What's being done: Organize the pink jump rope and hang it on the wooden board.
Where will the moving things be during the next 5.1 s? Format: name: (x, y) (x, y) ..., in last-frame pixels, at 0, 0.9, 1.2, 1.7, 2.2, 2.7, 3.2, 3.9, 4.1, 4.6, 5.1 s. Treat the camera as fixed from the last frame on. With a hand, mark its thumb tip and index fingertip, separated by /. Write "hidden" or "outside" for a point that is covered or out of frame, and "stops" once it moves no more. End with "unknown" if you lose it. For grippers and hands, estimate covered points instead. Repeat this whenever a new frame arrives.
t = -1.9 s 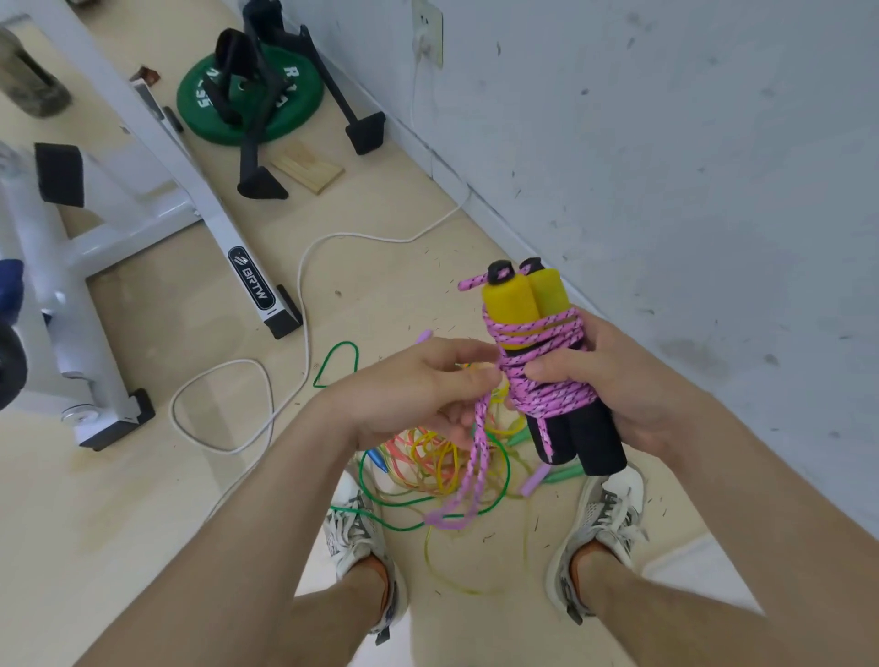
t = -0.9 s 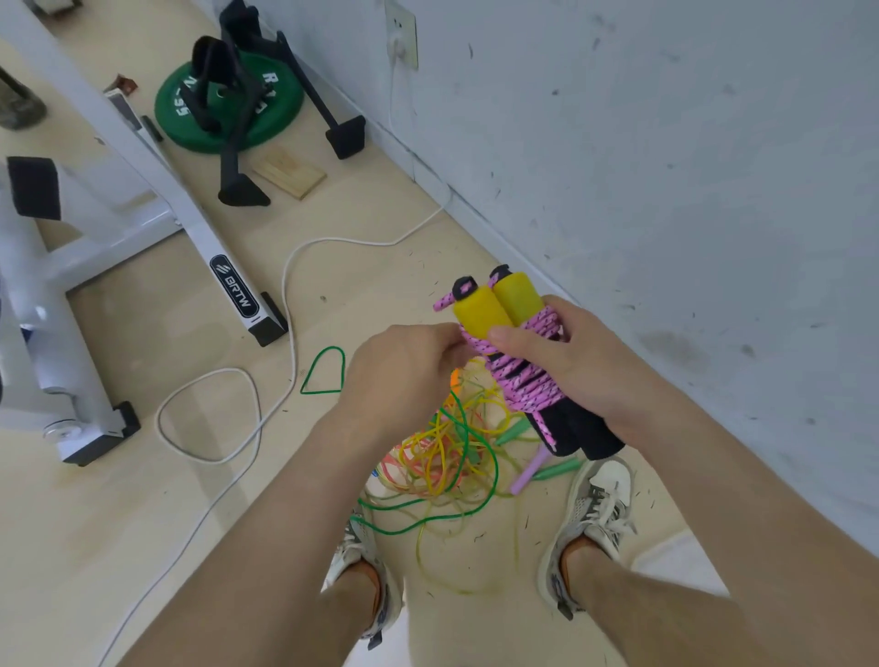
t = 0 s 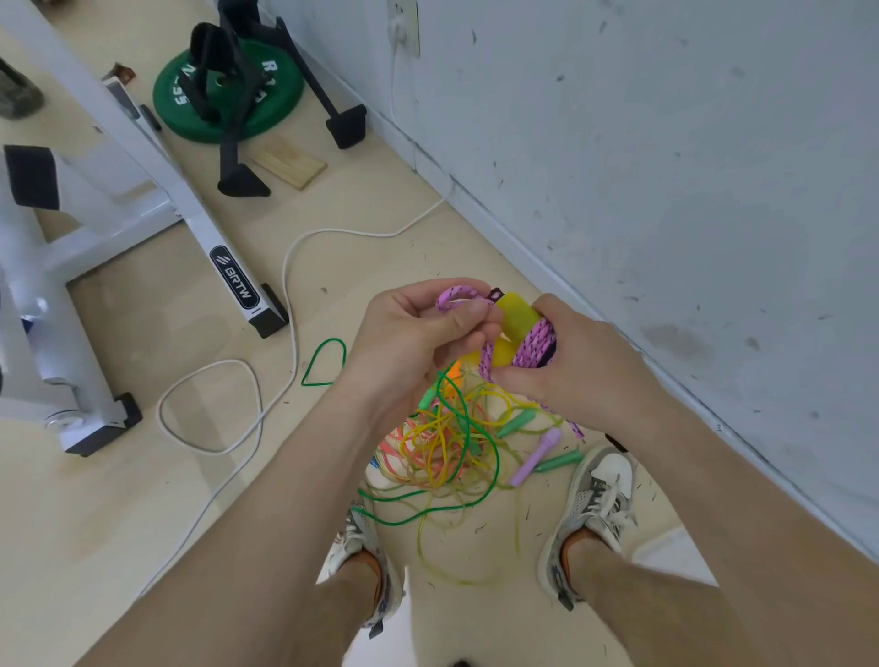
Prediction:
pink jump rope with yellow and black handles: (526, 351) (518, 355) (516, 357) (491, 363) (505, 363) (507, 370) (514, 400) (528, 412) (543, 401) (553, 410) (562, 420)
left hand: (482, 308)/(489, 294) (474, 332)/(469, 345) (480, 354)/(476, 364) (456, 355)/(458, 350) (459, 327)/(461, 333) (474, 353)/(473, 328) (475, 335)/(489, 333) (483, 375)/(503, 344) (458, 360)/(497, 328) (513, 375)/(520, 344) (525, 360)/(527, 363)
right hand: (485, 370)/(526, 336) (477, 376)/(517, 352) (474, 381)/(519, 357) (465, 388)/(509, 349) (467, 390)/(497, 347) (468, 397)/(487, 354) (459, 349)/(457, 352) (485, 373)/(491, 366) (503, 355)/(489, 348) (492, 344)/(499, 352) (509, 339)/(508, 356)

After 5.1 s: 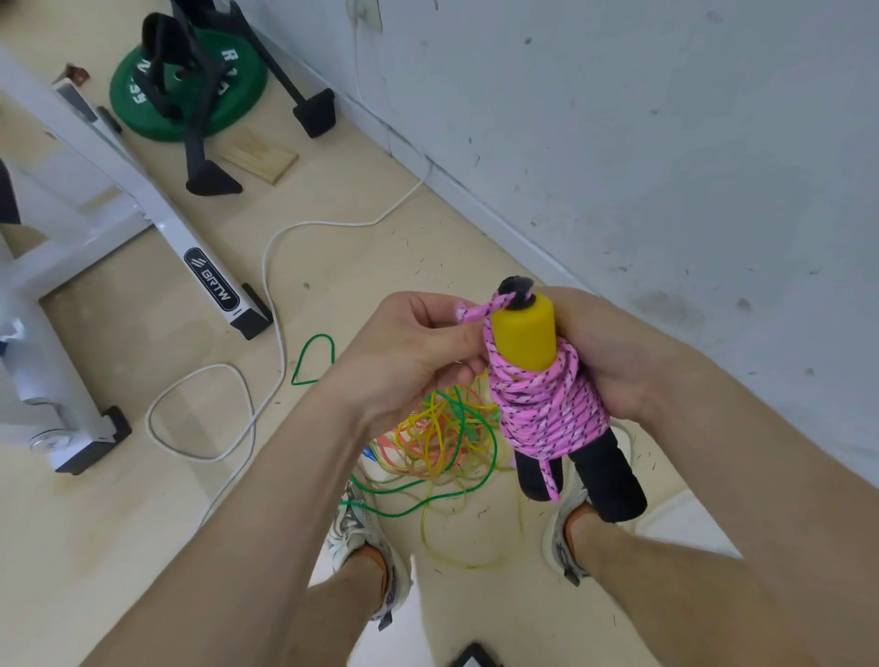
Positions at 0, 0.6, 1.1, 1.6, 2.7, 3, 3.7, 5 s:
pink jump rope with yellow and black handles: (548, 402) (538, 390) (505, 431) (482, 421) (434, 391) (485, 350) (555, 316) hidden
left hand: (506, 341)/(508, 344) (467, 304)/(482, 317) (402, 289)/(418, 295) (392, 302)/(410, 289) (399, 294)/(418, 280) (451, 305)/(475, 287) (539, 255)/(612, 194) unknown
right hand: (486, 320)/(485, 338) (469, 292)/(487, 322) (415, 432)/(424, 353) (404, 425)/(416, 324) (435, 427)/(429, 348) (421, 387)/(460, 260) (531, 255)/(579, 207) unknown

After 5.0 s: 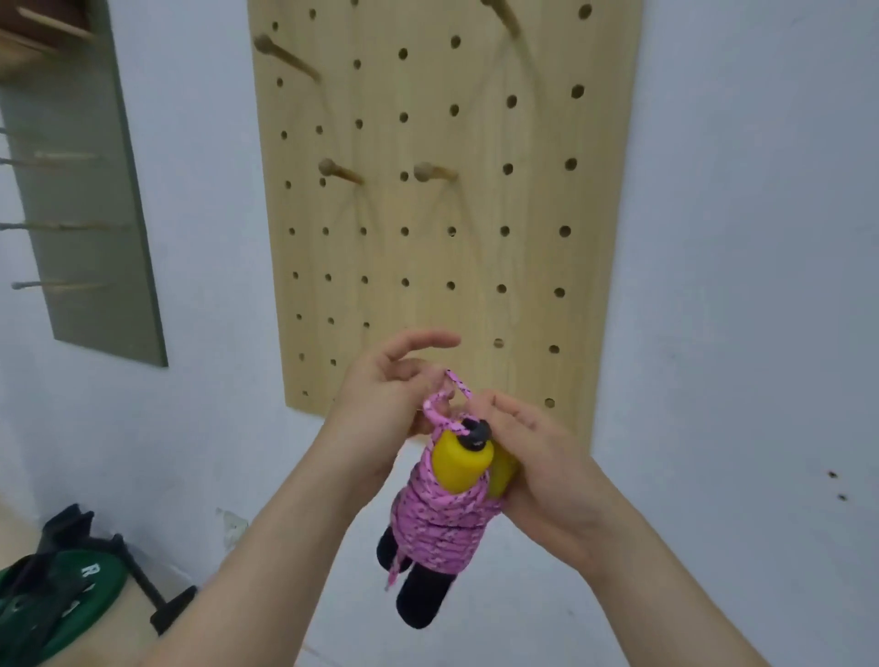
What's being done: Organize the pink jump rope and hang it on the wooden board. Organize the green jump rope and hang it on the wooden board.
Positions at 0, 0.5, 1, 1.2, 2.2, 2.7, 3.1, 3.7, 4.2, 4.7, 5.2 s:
pink jump rope with yellow and black handles: (444, 512) (474, 172) (494, 59) (489, 71) (499, 75) (495, 59) (478, 58) hidden hidden hidden hidden
left hand: (445, 376)/(466, 343) (466, 93)/(465, 62) outside outside outside outside (366, 170)/(371, 185) outside outside outside outside
right hand: (452, 409)/(437, 427) (463, 61)/(461, 83) outside outside (514, 21)/(515, 37) (507, 17)/(505, 33) (360, 248)/(362, 265) outside outside outside outside

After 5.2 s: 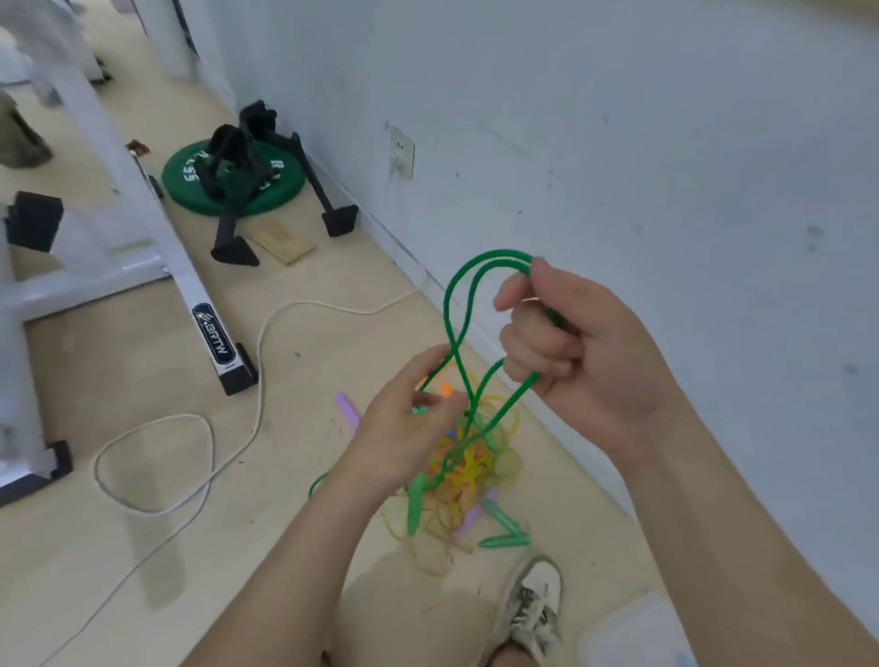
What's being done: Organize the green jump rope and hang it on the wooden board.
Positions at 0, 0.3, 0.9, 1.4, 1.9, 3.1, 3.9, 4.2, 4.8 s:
green jump rope: (470, 378) (472, 418) (471, 426) (467, 390) (464, 443) (386, 438) (398, 431) (384, 435) (384, 458)
left hand: (467, 397)/(467, 357) (436, 346)/(458, 382) (430, 344)/(417, 371) (405, 437)/(411, 427) (349, 322)/(382, 291) (277, 306)/(272, 338) (371, 333)/(383, 359) (284, 324)/(281, 342) (313, 324)/(325, 336)
right hand: (532, 270)/(502, 310) (555, 317)/(538, 340) (513, 362)/(535, 378) (587, 258)/(576, 260) (505, 451)/(497, 436) (434, 545)/(453, 567) (407, 392)/(380, 427) (377, 476)/(379, 473) (362, 420)/(357, 435)

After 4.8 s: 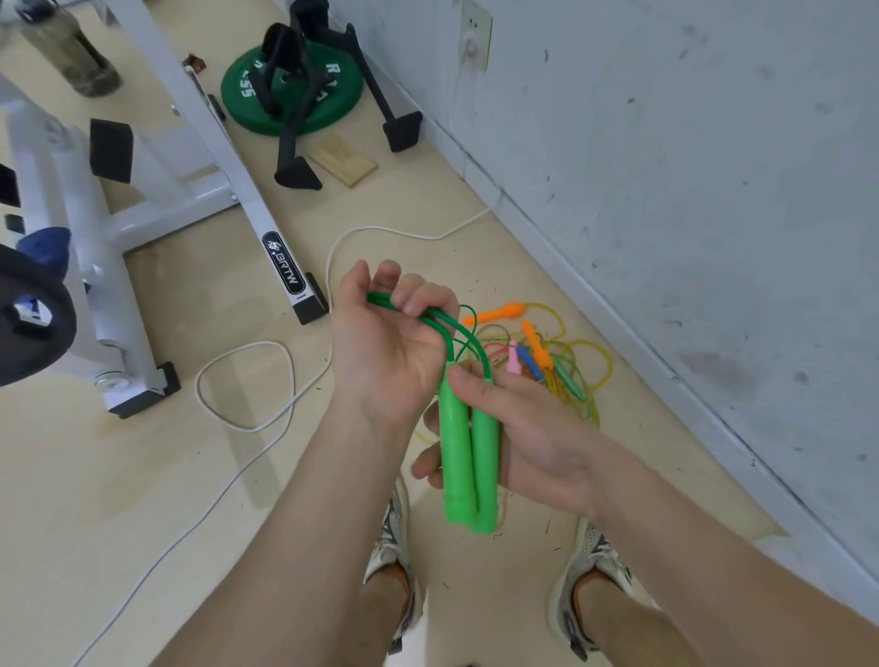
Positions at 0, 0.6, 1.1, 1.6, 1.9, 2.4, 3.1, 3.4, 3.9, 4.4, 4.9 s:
green jump rope: (464, 413) (519, 408) (515, 362) (520, 352) (534, 349) (537, 377) (518, 378) (567, 324) (551, 375) (532, 419) (543, 391)
left hand: (381, 258)/(395, 273) (539, 353)/(507, 375) (490, 295)/(489, 325) (487, 253)/(506, 318) (492, 317)/(516, 321) (528, 384)/(527, 399) (515, 358)/(535, 358) (517, 345)/(529, 365) (528, 396)/(520, 392) (527, 418)/(541, 382) (527, 371)/(545, 373)
right hand: (441, 376)/(434, 390) (465, 408)/(477, 351) (473, 385)/(500, 396) (502, 378)/(495, 387) (483, 379)/(515, 370) (510, 401)/(543, 409) (520, 416)/(516, 437) (545, 352)/(554, 374) (530, 405)/(575, 414) (514, 463)/(542, 455) (541, 426)/(553, 453)

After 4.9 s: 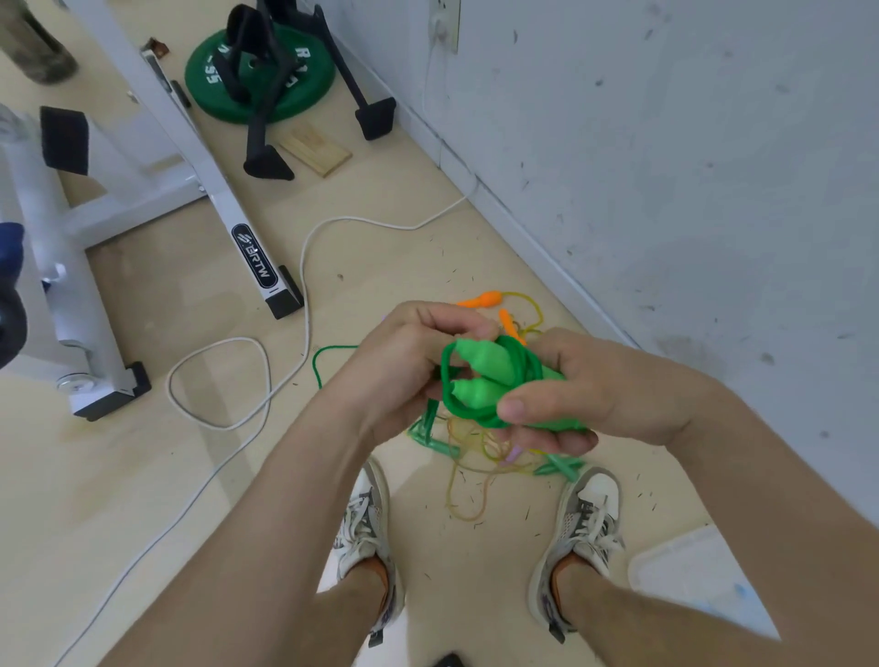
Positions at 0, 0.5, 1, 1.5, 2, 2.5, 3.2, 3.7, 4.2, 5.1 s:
green jump rope: (497, 380) (515, 323) (529, 322) (511, 406) (509, 422) (555, 305) (499, 390) (493, 419) (548, 305) (514, 426)
left hand: (484, 360)/(500, 360) (473, 327)/(515, 326) (495, 367)/(487, 378) (524, 395)/(525, 381) (543, 358)/(513, 371) (514, 326)/(525, 345) (498, 357)/(506, 344) (508, 373)/(504, 365) (527, 352)/(516, 363) (530, 372)/(535, 363)
right hand: (491, 415)/(507, 441) (498, 341)/(495, 376) (509, 334)/(538, 345) (508, 351)/(516, 402) (497, 420)/(503, 455) (553, 262)/(516, 326) (499, 320)/(520, 383) (482, 313)/(496, 432) (592, 246)/(550, 320) (500, 318)/(542, 393)

